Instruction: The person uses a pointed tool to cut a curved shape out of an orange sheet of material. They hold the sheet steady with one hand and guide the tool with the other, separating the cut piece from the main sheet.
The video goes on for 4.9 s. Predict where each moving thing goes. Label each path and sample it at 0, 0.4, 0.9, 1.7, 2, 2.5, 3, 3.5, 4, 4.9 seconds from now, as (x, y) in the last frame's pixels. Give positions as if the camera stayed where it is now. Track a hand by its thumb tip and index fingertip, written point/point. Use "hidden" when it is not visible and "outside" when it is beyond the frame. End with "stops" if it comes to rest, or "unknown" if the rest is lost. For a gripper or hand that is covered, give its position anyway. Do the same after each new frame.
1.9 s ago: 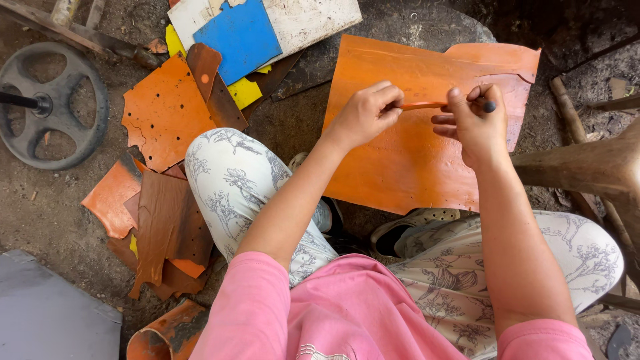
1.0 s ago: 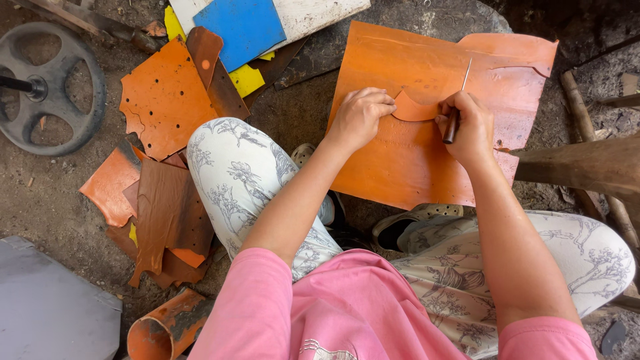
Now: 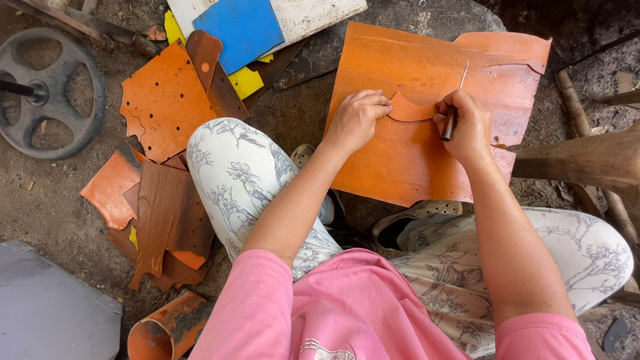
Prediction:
awl with dark wooden handle: (456, 103) (456, 102) (475, 99) (456, 102) (482, 88) (448, 89) (435, 91) (456, 104) (455, 105) (433, 92)
left hand: (375, 109)/(389, 108) (376, 108)/(388, 108) (349, 81)/(367, 67) (368, 109)/(384, 109) (400, 114)/(410, 104) (418, 136)/(421, 128) (419, 140)/(421, 134) (414, 137)/(421, 127) stops
right hand: (440, 115)/(447, 109) (439, 114)/(447, 107) (452, 102)/(461, 95) (436, 114)/(444, 107) (467, 83)/(476, 75) (432, 75)/(444, 84) (420, 80)/(431, 87) (443, 120)/(448, 109) (441, 117)/(445, 109) (417, 80)/(426, 97)

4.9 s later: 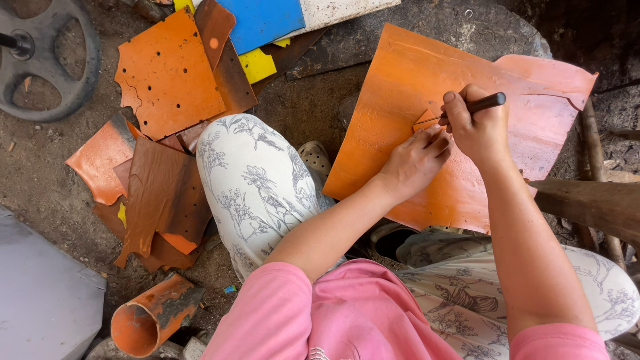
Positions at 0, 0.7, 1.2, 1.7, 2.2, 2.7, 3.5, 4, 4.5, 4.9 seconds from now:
awl with dark wooden handle: (463, 110) (466, 95) (484, 103) (491, 117) (508, 156) (446, 174) (452, 167) (497, 158) (511, 149) (522, 139)
small curved orange template piece: (431, 124) (432, 126) (436, 127) (436, 130) (445, 123) (449, 125) (446, 130) (443, 128) (442, 126) (436, 125)
left hand: (437, 154)/(444, 145) (439, 155)/(448, 142) (440, 152)/(449, 139) (439, 148)/(445, 139) (441, 129)/(443, 132) (437, 126)/(441, 124) (440, 128)/(447, 126) (430, 138)/(440, 130) (438, 137)/(433, 132) (440, 142)/(435, 139)
right hand: (449, 94)/(454, 113) (449, 80)/(460, 100) (476, 83)/(477, 100) (477, 100)/(485, 114) (502, 140)/(505, 147) (446, 159)/(446, 170) (445, 149)/(447, 164) (486, 143)/(489, 155) (505, 134)/(507, 147) (520, 122)/(520, 138)

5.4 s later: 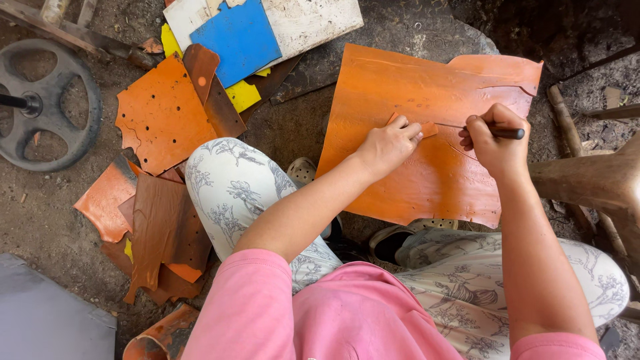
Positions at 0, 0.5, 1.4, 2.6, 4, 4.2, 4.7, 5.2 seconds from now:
awl with dark wooden handle: (482, 130) (463, 160) (442, 122) (426, 126) (494, 97) (459, 109) (450, 111) (446, 113)
small curved orange template piece: (412, 128) (414, 126) (408, 124) (406, 126) (432, 87) (426, 104) (415, 105) (411, 109)
left hand: (419, 139)/(412, 139) (415, 142)/(417, 135) (416, 150)/(414, 143) (361, 102)/(364, 86) (415, 93)/(421, 88) (406, 111)/(411, 101) (377, 104)/(388, 100) (377, 106)/(386, 106)
right hand: (472, 118)/(478, 132) (461, 146)/(462, 163) (436, 108)/(441, 121) (424, 137)/(421, 129) (468, 92)/(483, 94) (441, 113)/(452, 106) (434, 118)/(444, 114) (435, 119)/(439, 115)

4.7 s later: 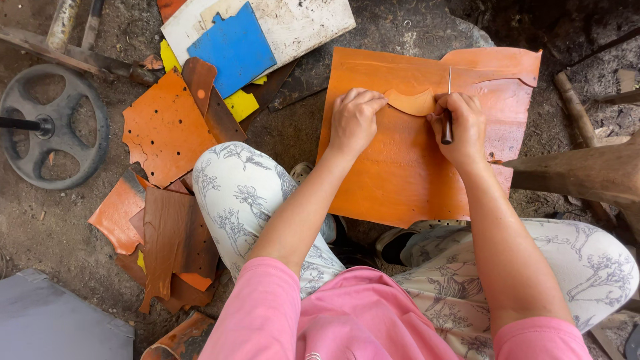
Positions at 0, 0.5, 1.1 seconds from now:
awl with dark wooden handle: (448, 107) (444, 109) (466, 108)
right hand: (432, 116)/(441, 111) (433, 117)/(437, 112) (455, 111)/(456, 106)

